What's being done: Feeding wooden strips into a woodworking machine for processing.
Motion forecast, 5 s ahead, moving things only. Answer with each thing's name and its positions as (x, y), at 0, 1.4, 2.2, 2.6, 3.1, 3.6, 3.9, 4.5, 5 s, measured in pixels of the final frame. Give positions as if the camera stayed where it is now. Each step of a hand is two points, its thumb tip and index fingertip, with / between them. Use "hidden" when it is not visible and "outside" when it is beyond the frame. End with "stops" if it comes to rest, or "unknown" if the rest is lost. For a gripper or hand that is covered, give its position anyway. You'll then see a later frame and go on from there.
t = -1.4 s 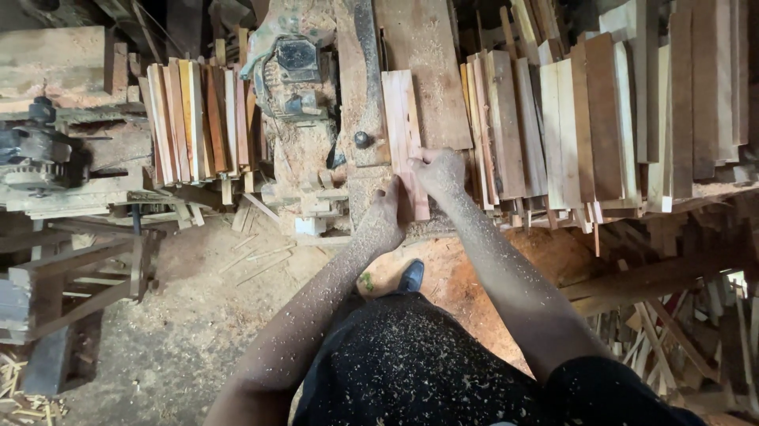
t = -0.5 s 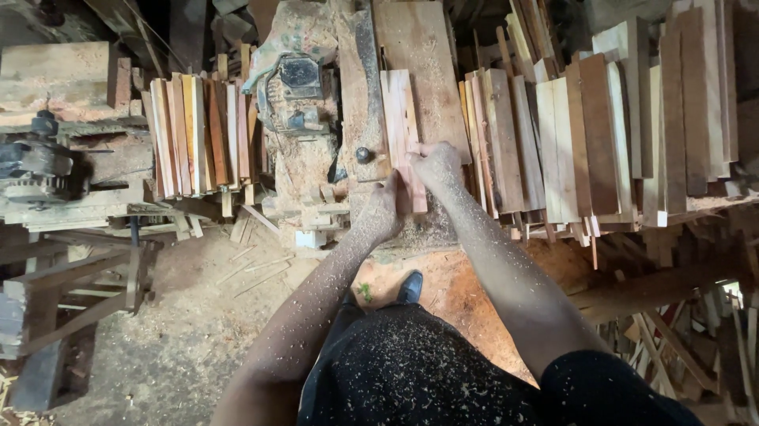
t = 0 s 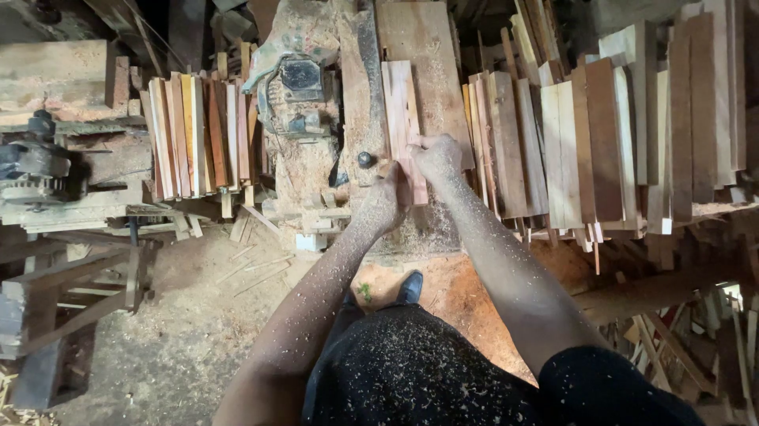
wooden board, pale on one face and orange on the other: (404, 131) (405, 104) (441, 144) (418, 195) (413, 185) (413, 178) (412, 171) (410, 152) (408, 135)
left hand: (407, 207)/(396, 167) (404, 185)/(404, 178) (418, 203)/(397, 175) (421, 241)/(405, 223) (424, 269)/(402, 211) (419, 261)/(401, 205) (410, 249)/(403, 201) (418, 219)/(401, 171) (399, 211)/(401, 163)
right hand: (407, 149)/(409, 142) (408, 118)/(411, 110) (427, 171)/(436, 165) (413, 172)/(427, 170) (404, 169)/(420, 164) (408, 161)/(422, 156) (406, 156)/(419, 151) (399, 165)/(417, 163) (397, 147)/(416, 144)

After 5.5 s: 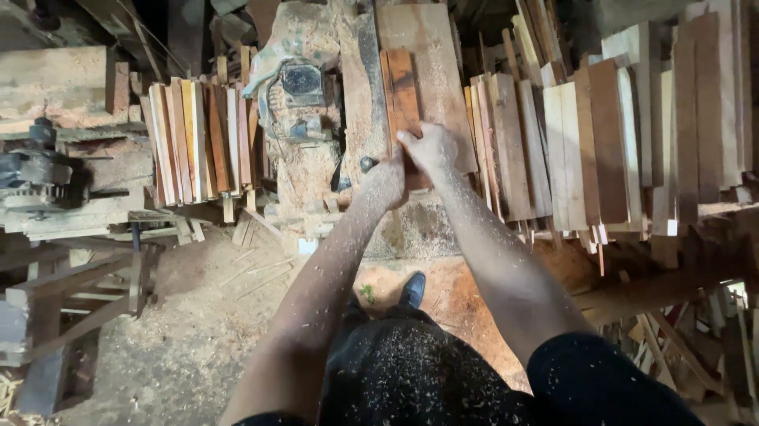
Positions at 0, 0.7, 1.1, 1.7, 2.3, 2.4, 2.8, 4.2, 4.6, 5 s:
wooden board, pale on one face and orange on the other: (404, 118) (464, 154) (453, 163) (412, 192) (406, 183) (406, 181) (405, 174) (400, 128) (399, 113) (400, 111)
left hand: (398, 186)/(399, 150) (463, 198)/(448, 184) (447, 196)/(436, 193) (416, 229)/(403, 210) (427, 262)/(395, 215) (424, 269)/(397, 214) (415, 256)/(396, 205) (406, 203)/(394, 162) (410, 192)/(391, 149) (394, 178)/(395, 153)
right hand: (399, 133)/(412, 131) (462, 156)/(478, 148) (447, 174)/(460, 163) (418, 174)/(430, 181) (406, 172)/(415, 168) (407, 171)/(416, 166) (407, 166)/(414, 160) (402, 147)/(410, 143) (397, 132)/(406, 128) (400, 130)/(407, 126)

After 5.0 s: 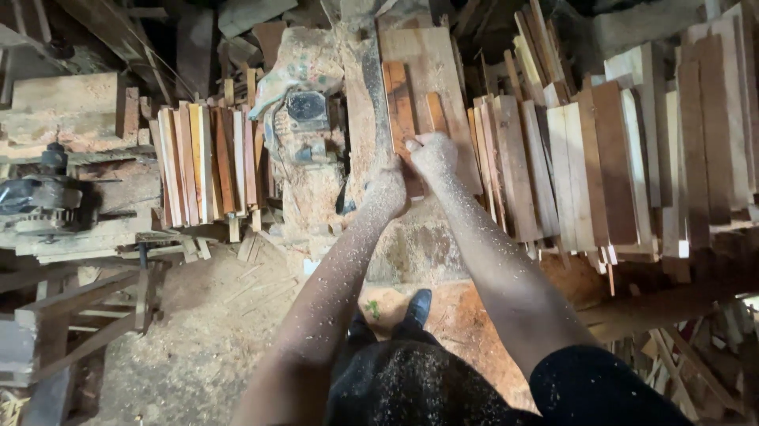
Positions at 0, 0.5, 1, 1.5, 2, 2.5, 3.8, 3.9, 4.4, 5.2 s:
wooden board, pale on one face and orange on the other: (403, 128) (417, 222) (432, 204) (446, 138) (412, 205) (411, 199) (408, 159) (409, 160) (405, 145) (417, 205)
orange-brown wooden strip: (440, 130) (440, 130) (463, 143) (465, 146) stops
left hand: (398, 194)/(399, 169) (417, 260)/(418, 266) (431, 242)/(430, 248) (428, 221)/(418, 209) (434, 284)/(402, 241) (427, 287)/(412, 233) (414, 236)/(399, 190) (420, 233)/(409, 188) (416, 225)/(400, 180) (423, 260)/(416, 240)
right hand: (403, 146)/(410, 141) (442, 229)/(435, 215) (454, 182)/(464, 171) (432, 168)/(439, 158) (409, 195)/(415, 185) (407, 187)/(415, 180) (402, 156)/(409, 154) (401, 181)/(410, 172) (399, 163)/(406, 159) (409, 222)/(431, 215)

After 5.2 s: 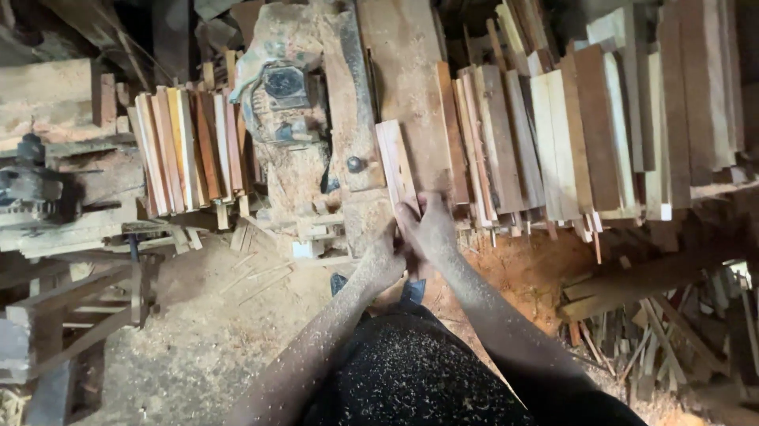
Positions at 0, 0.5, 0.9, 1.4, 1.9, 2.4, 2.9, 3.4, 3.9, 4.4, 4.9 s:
wooden board, pale on one face and orange on the other: (402, 189) (462, 149) (412, 172) (393, 187) (392, 181) (387, 167) (385, 157) (382, 140) (381, 123) (378, 106) (394, 198)
left hand: (410, 244)/(403, 225) (448, 191)/(438, 172) (417, 228)/(410, 209) (409, 246)/(390, 220) (387, 255)/(393, 221) (391, 241)/(395, 208) (393, 226)/(391, 203) (402, 214)/(385, 165) (396, 199)/(388, 149) (378, 182)/(384, 155) (398, 238)/(392, 234)
right hand: (395, 206)/(416, 199) (443, 166)/(470, 148) (402, 185)/(422, 172) (376, 184)/(386, 183) (376, 175)/(388, 167) (376, 160)/(384, 153) (386, 180)/(393, 175) (386, 162)/(392, 157) (380, 150)/(385, 144) (378, 130)/(381, 127) (409, 225)/(403, 211)

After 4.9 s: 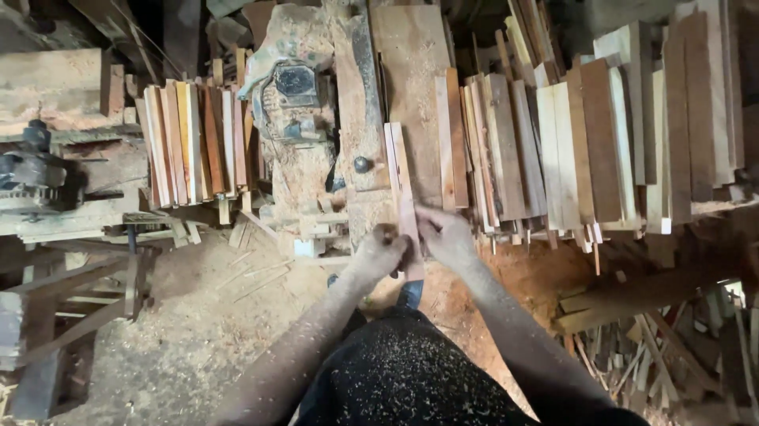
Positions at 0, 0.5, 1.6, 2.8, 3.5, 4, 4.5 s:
wooden board, pale on one face and orange on the other: (403, 199) (410, 150) (399, 177) (393, 137) (391, 109) (409, 189) (467, 158)
left hand: (405, 239)/(399, 234) (409, 218)/(405, 199) (415, 264)/(399, 221) (403, 207)/(398, 162) (401, 187)/(387, 157) (423, 244)/(413, 215) (453, 190)/(446, 173)
right hand: (417, 226)/(412, 212) (406, 149)/(414, 152) (389, 163)/(399, 161) (390, 153)/(400, 152) (385, 126)/(393, 127) (403, 209)/(418, 197) (467, 168)/(464, 176)

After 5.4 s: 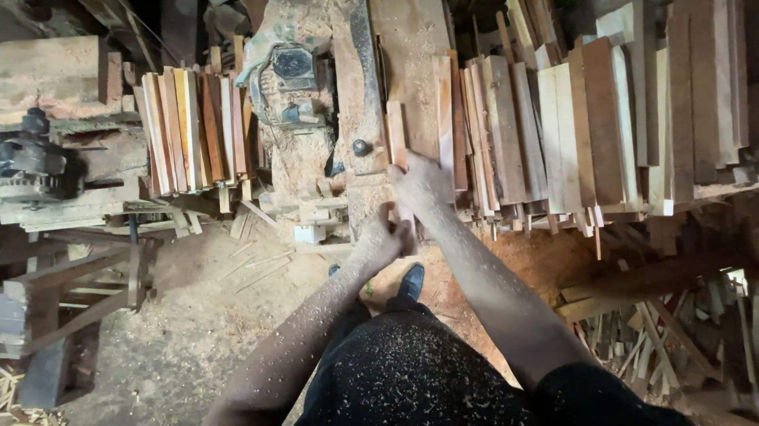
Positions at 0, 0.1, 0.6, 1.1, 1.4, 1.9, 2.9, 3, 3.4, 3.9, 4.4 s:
wooden board, pale on one face and orange on the other: (401, 174) (398, 174) (398, 170) (398, 164) (397, 159) (396, 151) (390, 115) (392, 111) (392, 104) (402, 184) (416, 128)
left hand: (414, 221)/(400, 206) (418, 232)/(396, 202) (407, 252)/(400, 200) (407, 236)/(400, 192) (403, 236)/(396, 186) (409, 221)/(402, 170) (399, 192)/(391, 144) (399, 188)/(389, 141) (405, 164)/(394, 132) (408, 228)/(398, 223) (411, 199)/(404, 180)
right hand: (385, 168)/(396, 171) (379, 172)/(388, 173) (383, 166)/(395, 171) (380, 159)/(395, 164) (381, 154)/(395, 158) (395, 171)/(398, 167) (396, 147)/(396, 144) (396, 141)/(396, 139) (397, 129)/(393, 128) (414, 210)/(406, 194) (405, 137)/(415, 152)

